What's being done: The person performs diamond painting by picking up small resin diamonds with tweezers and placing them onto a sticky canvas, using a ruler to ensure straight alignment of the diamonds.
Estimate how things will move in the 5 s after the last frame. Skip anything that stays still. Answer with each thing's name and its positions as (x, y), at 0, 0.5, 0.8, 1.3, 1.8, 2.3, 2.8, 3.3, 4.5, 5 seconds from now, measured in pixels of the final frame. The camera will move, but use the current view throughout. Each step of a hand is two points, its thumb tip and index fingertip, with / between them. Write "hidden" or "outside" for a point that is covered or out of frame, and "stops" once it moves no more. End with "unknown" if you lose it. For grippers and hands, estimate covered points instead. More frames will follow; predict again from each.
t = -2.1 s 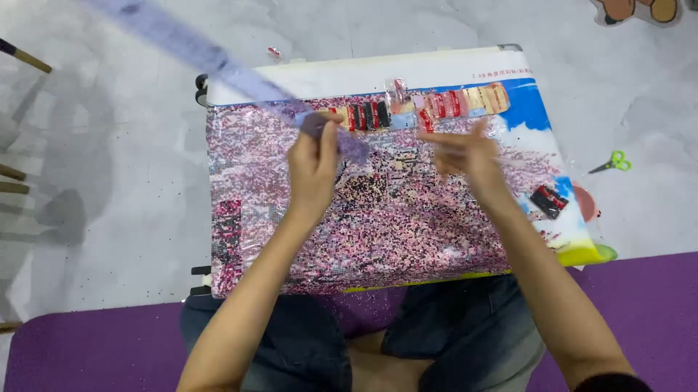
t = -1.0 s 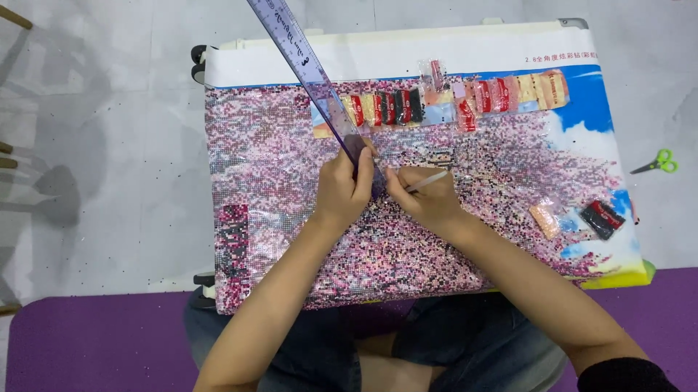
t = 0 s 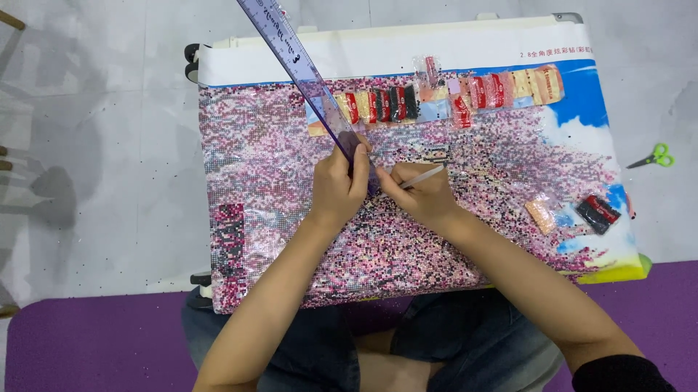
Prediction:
transparent purple ruler: (308, 79) (309, 79) (307, 76) (279, 74) (269, 170) (308, 159) (314, 151) (210, 195) (229, 162) (251, 146)
thin white diamond applicator pen: (414, 181) (414, 177) (424, 157) (474, 146) hidden hidden hidden (469, 171) (417, 185) (403, 183)
left hand: (358, 145)/(369, 150) (359, 146)/(367, 150) (357, 146)/(368, 152) (356, 146)/(364, 148) (403, 216)/(400, 217) (406, 216)/(403, 222) (404, 213)/(405, 207) (342, 194)/(345, 184) (347, 192)/(353, 185) (354, 190)/(357, 186)
right hand: (379, 169)/(408, 196) (381, 164)/(401, 193) (396, 144)/(409, 180) (458, 121)/(455, 157) (459, 175)/(448, 206) (435, 187)/(439, 215) (435, 180)/(436, 205) (447, 153)/(434, 176) (397, 171)/(393, 194) (380, 171)/(393, 195)

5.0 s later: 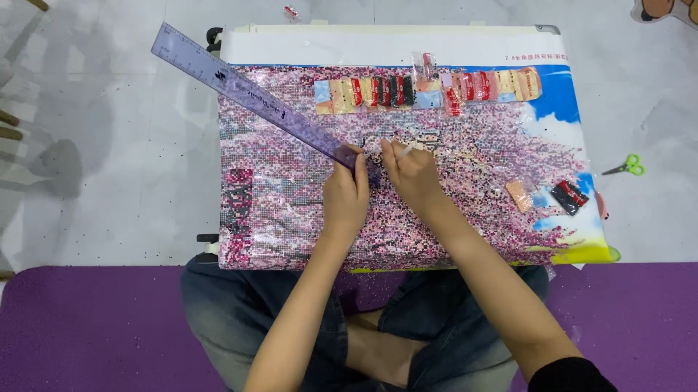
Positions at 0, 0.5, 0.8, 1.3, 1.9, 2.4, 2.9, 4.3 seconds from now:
transparent purple ruler: (270, 109) (271, 107) (249, 126) (304, 132) (313, 130) (314, 130) (311, 130) (314, 124)
thin white diamond applicator pen: (401, 155) (423, 148) (452, 149) (445, 168) (437, 191) (433, 178) (430, 166) (433, 160)
left hand: (358, 156)/(361, 155) (358, 157)/(361, 155) (354, 156)/(359, 151) (388, 186)/(391, 182) stops
right hand: (381, 142)/(392, 167) (431, 122)/(410, 150) (457, 123)/(433, 151) (439, 163)/(425, 189) (412, 177)/(419, 198) (420, 167)/(417, 190) (418, 153)/(415, 186) (419, 157)/(413, 191)

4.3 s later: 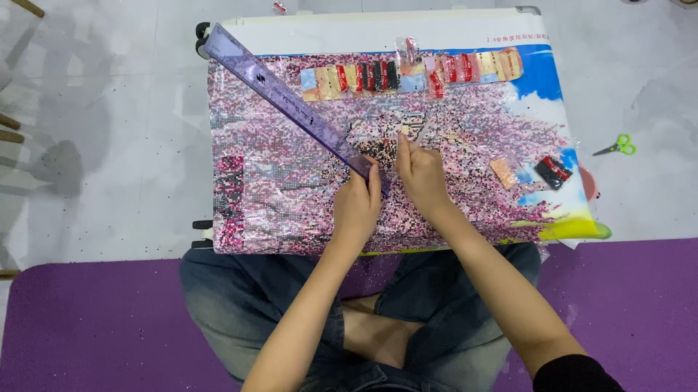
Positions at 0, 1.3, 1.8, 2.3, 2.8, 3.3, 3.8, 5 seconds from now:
transparent purple ruler: (297, 110) (191, 227) (182, 259) (174, 266) (182, 264) (211, 130) (224, 124) (219, 123)
thin white diamond applicator pen: (414, 142) (424, 267) (428, 256) (446, 220) (496, 196) (414, 131) (389, 131) (392, 136)
left hand: (372, 168)/(373, 167) (264, 224)/(271, 217) (253, 251)/(263, 243) (246, 256)/(256, 250) (254, 253)/(261, 249) (325, 142)/(328, 137) stops
right hand: (400, 138)/(396, 173) (399, 232)/(383, 223) (398, 234)/(386, 198) (426, 190)/(426, 155) (467, 160)/(461, 176) (379, 118)/(388, 137) (367, 118)/(378, 147) (368, 120)/(379, 151)

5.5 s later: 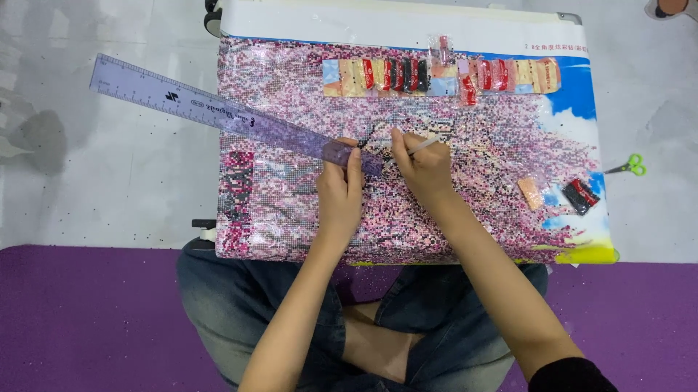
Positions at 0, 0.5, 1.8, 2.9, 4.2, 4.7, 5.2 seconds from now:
transparent purple ruler: (238, 120) (242, 118) (307, 120) (317, 106) (279, 146) (278, 146) (272, 136)
thin white diamond applicator pen: (416, 148) (449, 143) (429, 192) hidden (414, 152) (412, 147) (461, 165)
left hand: (354, 152)/(358, 150) (354, 155)/(359, 151) (393, 187)/(395, 188) (392, 186)/(394, 184) (359, 174)/(368, 174) (361, 174)/(370, 176) (369, 178)/(376, 177)
right hand: (393, 130)/(406, 164) (430, 123)/(419, 149) (410, 175)/(423, 201) (421, 171)/(422, 195) (401, 125)/(409, 160) (392, 132)/(403, 164) (423, 151)/(422, 173)

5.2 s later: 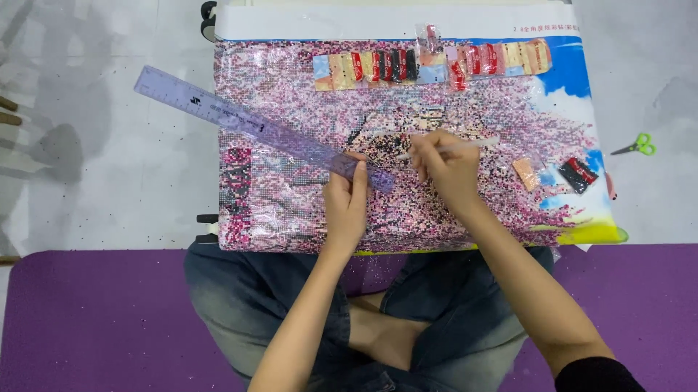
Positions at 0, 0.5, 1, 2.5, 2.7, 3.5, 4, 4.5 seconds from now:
transparent purple ruler: (265, 130) (282, 116) (296, 107) (298, 107) (298, 103) (283, 124) (284, 134) (282, 133)
thin white diamond applicator pen: (453, 147) (445, 163) (433, 174) (440, 155) (427, 164) (454, 149) (415, 128) (411, 129)
left hand: (362, 165)/(369, 164) (376, 168)/(382, 168) (380, 169)/(383, 167) (380, 168)/(382, 165) (379, 168)/(382, 165) (370, 167)/(379, 164) (361, 165)/(370, 165) (361, 164)/(368, 164)
right hand: (414, 135)/(414, 157) (418, 151)/(411, 177) (406, 158)/(413, 182) (409, 148)/(406, 174) (400, 155)/(405, 177) (432, 134)/(424, 174) (393, 110)/(396, 143) (392, 110)/(394, 144)

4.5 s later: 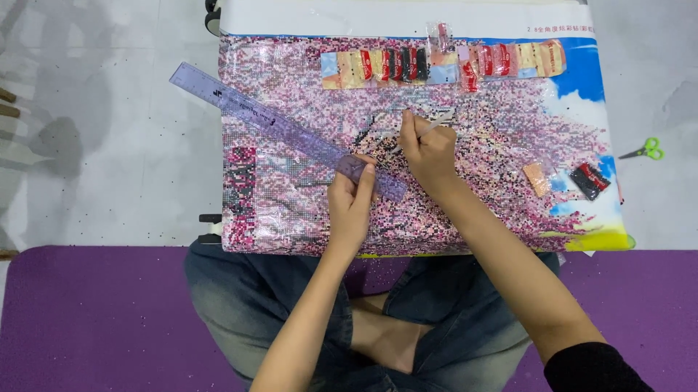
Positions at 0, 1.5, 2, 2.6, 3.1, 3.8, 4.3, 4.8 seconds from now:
transparent purple ruler: (289, 133) (313, 81) (288, 87) (253, 145) (259, 142) (269, 137) (287, 122) (296, 118)
thin white diamond applicator pen: (423, 132) (465, 121) (457, 115) (446, 121) (443, 118) (463, 130) (446, 158) (451, 152)
left hand: (371, 167)/(378, 167) (409, 137)/(407, 133) (390, 132)/(390, 127) (368, 163)/(372, 162) (371, 167)/(376, 166) (378, 169)/(380, 167) (384, 172)/(387, 169) (387, 174)/(388, 169)
right hand: (404, 112)/(404, 147) (458, 99)/(430, 128) (437, 101)/(423, 136) (421, 109)/(417, 143) (419, 107)/(413, 139) (450, 109)/(430, 142) (419, 149)/(423, 179) (423, 144)/(422, 176)

